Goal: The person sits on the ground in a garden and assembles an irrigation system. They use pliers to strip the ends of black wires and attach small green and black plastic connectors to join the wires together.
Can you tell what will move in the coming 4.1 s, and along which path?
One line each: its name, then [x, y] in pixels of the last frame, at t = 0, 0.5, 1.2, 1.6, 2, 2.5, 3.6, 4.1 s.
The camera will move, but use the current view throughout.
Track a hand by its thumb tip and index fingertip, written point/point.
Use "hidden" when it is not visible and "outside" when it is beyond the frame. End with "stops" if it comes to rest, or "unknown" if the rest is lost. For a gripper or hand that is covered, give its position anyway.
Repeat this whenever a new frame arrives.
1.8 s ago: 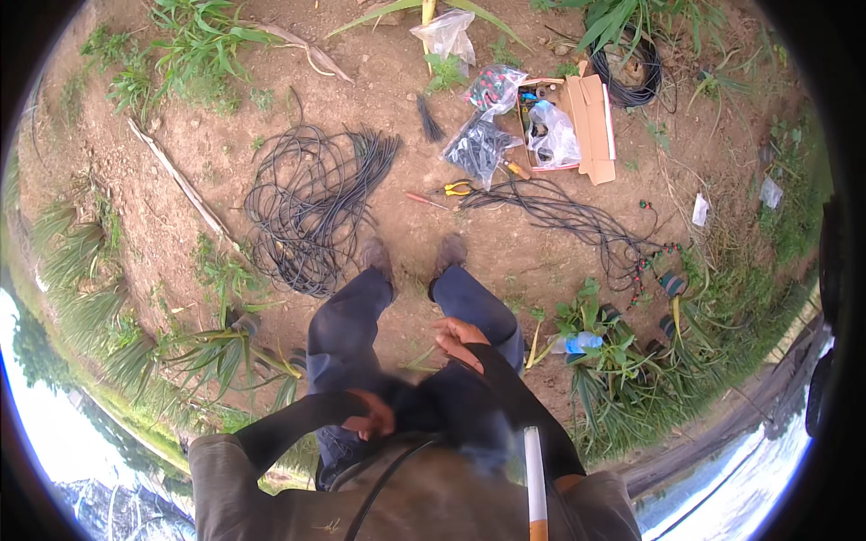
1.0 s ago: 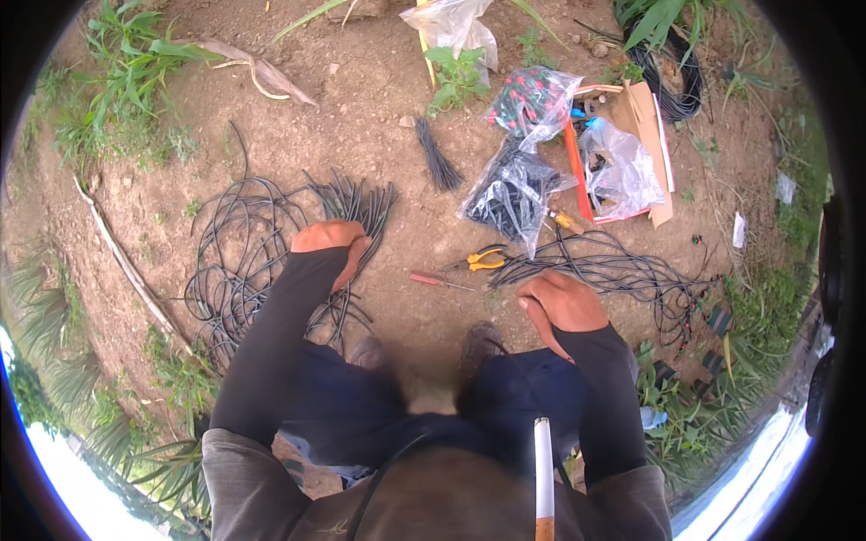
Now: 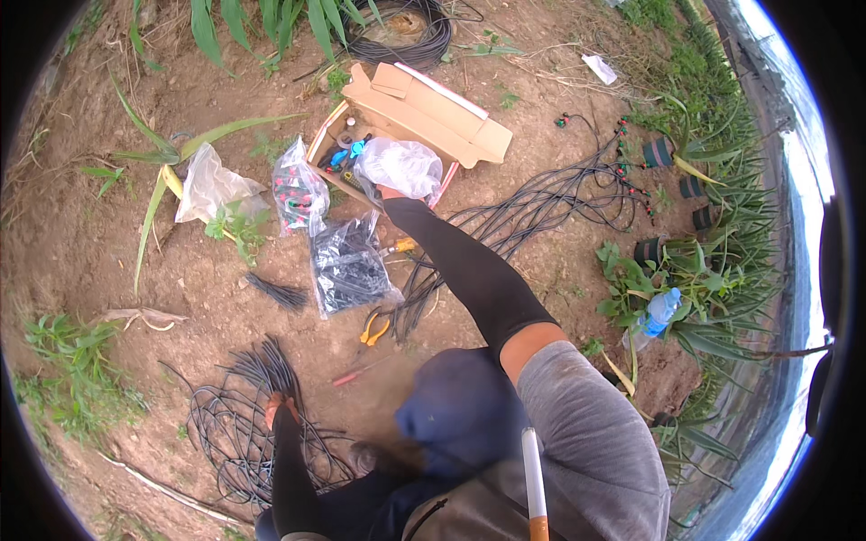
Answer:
long thin black tube: hidden [217, 369] [236, 390] [238, 405] [236, 406] [247, 400] [251, 408] [211, 380]
small black barbed connector: hidden hidden [254, 360] [241, 397] [237, 405] [248, 401] [254, 404] [211, 370]
left hand: [291, 401]/[281, 398] [220, 383]/[232, 379] [232, 405]/[249, 390] [237, 420]/[245, 400] [235, 421]/[243, 402] [248, 414]/[251, 397] [255, 417]/[244, 412] [215, 393]/[216, 382]
right hand: [378, 196]/[375, 183] [386, 190]/[387, 188] [260, 354]/[257, 348] [246, 397]/[242, 386] [240, 402]/[237, 394] [257, 400]/[251, 393] [258, 400]/[261, 397] [369, 326]/[358, 322]

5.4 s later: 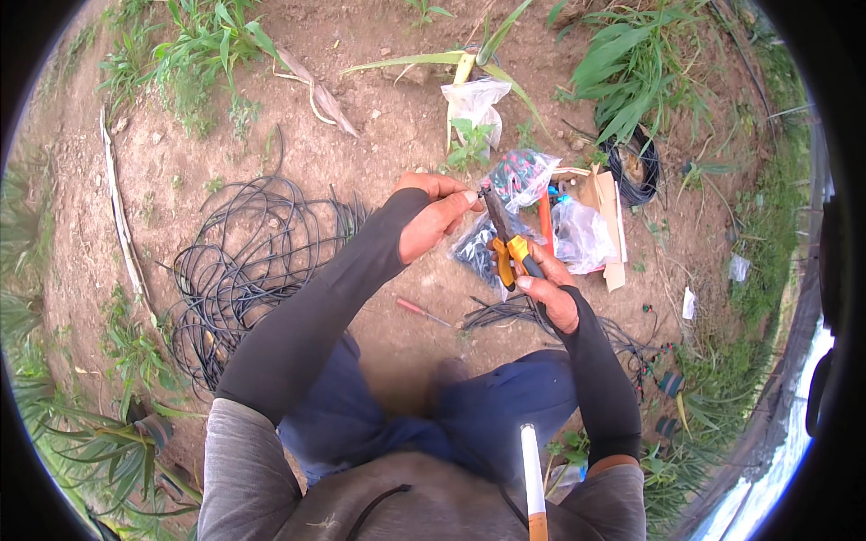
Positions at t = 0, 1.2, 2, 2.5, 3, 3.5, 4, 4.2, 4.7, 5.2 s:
yellow-handled pliers: [511, 249] [510, 281] [508, 283] [504, 292] [497, 291] [504, 278] [497, 285] [494, 288] [501, 280] [503, 290]
long thin black tube: [475, 195] [475, 233] [480, 232] [468, 247] [463, 243] [469, 227] [469, 232] [468, 235] [474, 231] [471, 254]
small black barbed connector: [484, 191] [489, 232] [487, 235] [479, 246] [475, 243] [484, 226] [478, 231] [476, 235] [484, 232] [485, 254]
left hand: [472, 199]/[476, 212] [477, 242]/[476, 246] [478, 237]/[473, 250] [462, 247]/[466, 269] [458, 254]/[458, 246] [461, 236]/[466, 220] [464, 241]/[464, 230] [463, 246]/[460, 237] [469, 230]/[474, 248] [467, 258]/[469, 271]
right hand: [520, 282]/[505, 241] [499, 314]/[501, 256] [503, 313]/[493, 252] [506, 316]/[493, 259] [498, 320]/[486, 264] [498, 312]/[488, 254] [491, 319]/[478, 261] [490, 322]/[476, 264] [499, 307]/[491, 251] [505, 310]/[489, 261]

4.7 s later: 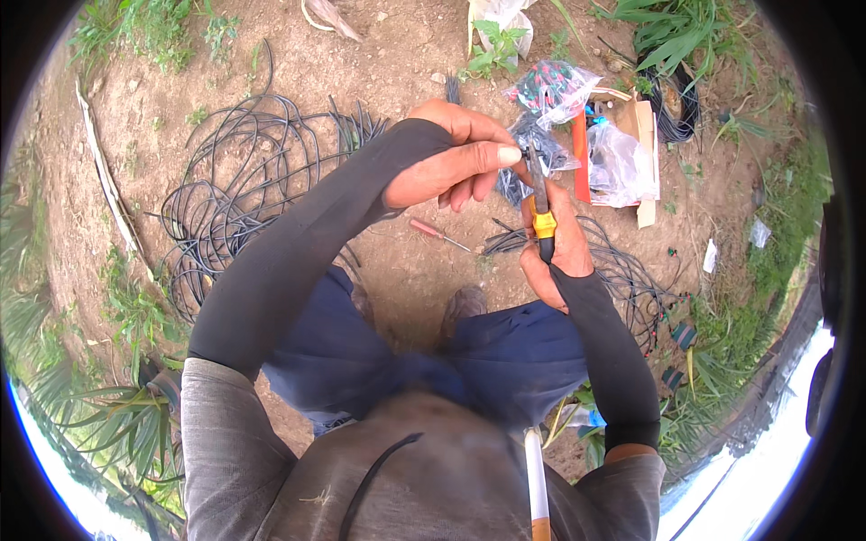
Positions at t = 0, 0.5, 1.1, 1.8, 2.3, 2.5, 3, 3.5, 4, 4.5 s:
yellow-handled pliers: [543, 216] [545, 228] [530, 220] [566, 233] [505, 287] [501, 287] [509, 286] stops
long thin black tube: [518, 154] [515, 184] [502, 161] [510, 140] [494, 140] [493, 138] [518, 222] [491, 216] [437, 258] [418, 228]
small black barbed connector: [526, 154] [527, 184] [511, 160] [524, 136] [505, 138] [501, 136] [529, 222] hidden hidden hidden
left hand: [513, 153]/[515, 175] [510, 191]/[510, 207] [490, 178]/[484, 166] [501, 144]/[502, 154] [489, 143]/[492, 154] [489, 142]/[493, 151] [520, 224]/[503, 235] [467, 228]/[463, 227] [201, 252]/[197, 251] [222, 167]/[242, 176]
right hand: [536, 247]/[532, 179] [542, 251]/[529, 190] [530, 254]/[520, 184] [567, 260]/[554, 227] [504, 294]/[508, 277] [504, 290]/[509, 273] [514, 233]/[505, 213] [536, 225]/[532, 221] [589, 278]/[589, 277] [551, 233]/[556, 221]

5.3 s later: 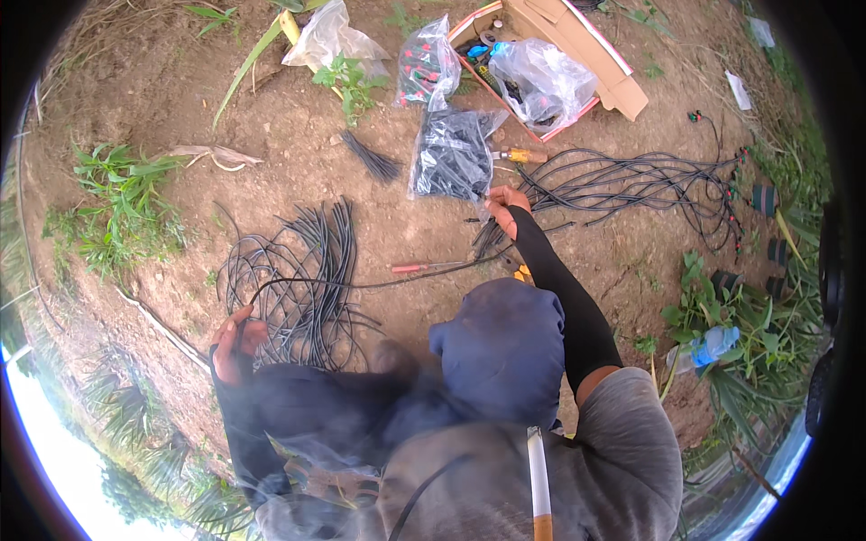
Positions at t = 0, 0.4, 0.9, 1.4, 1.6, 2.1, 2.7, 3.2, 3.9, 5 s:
long thin black tube: [372, 285] [371, 285] [368, 288] [369, 295] [362, 312] [319, 344] [315, 350] [324, 343] [326, 338] [333, 340]
black plastic sprinkler fitting: hidden [482, 195] [484, 194] [504, 186] [495, 176] [322, 177] [316, 195] [320, 210] [324, 218] [330, 231]
left hand: [227, 323]/[246, 309] [232, 328]/[247, 308] [245, 331]/[253, 308] [260, 310]/[260, 303] [272, 286]/[280, 273] [278, 234]/[306, 223] [277, 246]/[312, 230] [297, 241]/[322, 226] [310, 244]/[314, 224] [300, 253]/[295, 238]
right hand: [488, 203]/[490, 193] [483, 203]/[484, 189] [484, 198]/[488, 187] [500, 192]/[501, 185] [489, 185]/[487, 174] [321, 189]/[328, 167] [310, 206]/[314, 184] [317, 220]/[320, 204] [317, 223]/[321, 209] [324, 229]/[333, 220]

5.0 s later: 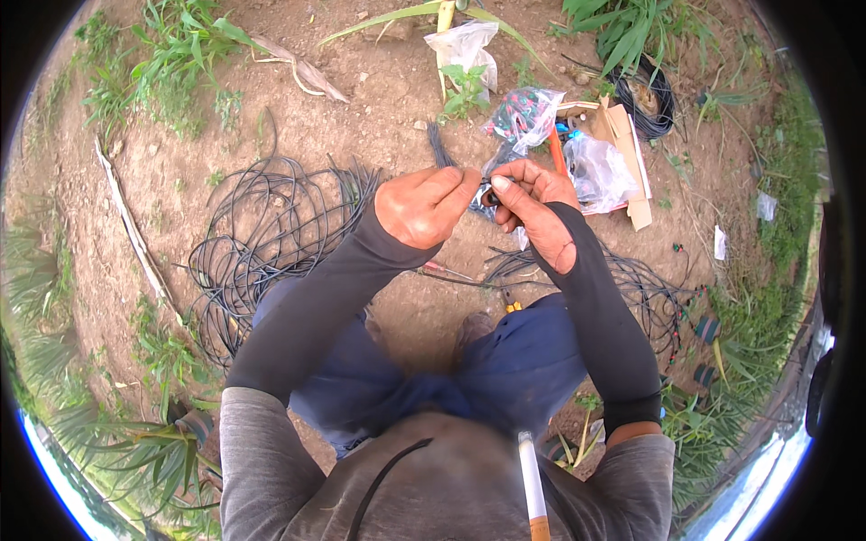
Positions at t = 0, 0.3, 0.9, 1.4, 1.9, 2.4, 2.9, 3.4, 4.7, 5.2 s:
long thin black tube: [440, 277] [424, 275] [422, 277] [422, 277] [437, 277] [433, 277] [436, 275] [434, 278] [422, 283] [447, 284]
black plastic sprinkler fitting: [492, 188] [494, 185] [484, 205] [478, 213] [472, 218] [481, 202] [480, 214] [469, 228] [490, 222] [485, 225]
left hand: [454, 189]/[473, 175] [464, 194]/[465, 187] [462, 208]/[462, 212] [457, 213]/[454, 219] [443, 221]/[443, 209] [451, 208]/[460, 191] [456, 216]/[453, 223] [460, 220]/[446, 249] [463, 222]/[474, 225] [463, 229]/[473, 217]
right hand: [496, 183]/[495, 182] [498, 188]/[496, 176] [494, 208]/[492, 195] [487, 216]/[489, 204] [479, 217]/[480, 217] [482, 204]/[484, 207] [479, 218]/[482, 214] [483, 237]/[478, 224] [497, 204]/[495, 232] [490, 216]/[488, 221]

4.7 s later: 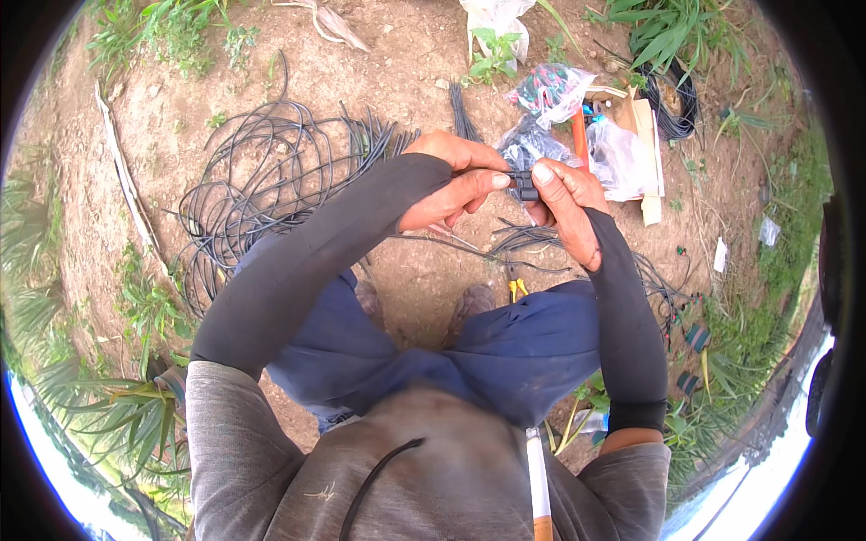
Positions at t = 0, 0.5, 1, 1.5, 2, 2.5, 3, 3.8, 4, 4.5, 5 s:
long thin black tube: [441, 242] [472, 246] [453, 234] [454, 238] [466, 240] [461, 240] [459, 241] [396, 269] [394, 246] [447, 230] [480, 243]
black plastic sprinkler fitting: [524, 184] [522, 186] [526, 173] [509, 193] [510, 194] [513, 177] [506, 190] [492, 216] [507, 197] [518, 184] [512, 201]
left hand: [496, 180]/[504, 186] [496, 186]/[511, 174] [481, 169]/[505, 155] [482, 188]/[488, 206] [471, 198]/[480, 187] [484, 185]/[487, 163] [480, 190]/[480, 179] [485, 198]/[469, 229] [499, 176]/[487, 219] [498, 183]/[499, 206] [496, 210]/[489, 234]
right hand: [536, 165]/[526, 197] [530, 176]/[522, 183] [529, 173]/[529, 169] [518, 193]/[521, 186] [512, 182]/[516, 199] [525, 162]/[519, 196] [508, 188]/[510, 187] [499, 219]/[499, 210] [507, 197]/[502, 191] [525, 177]/[514, 173] [520, 204]/[513, 186]

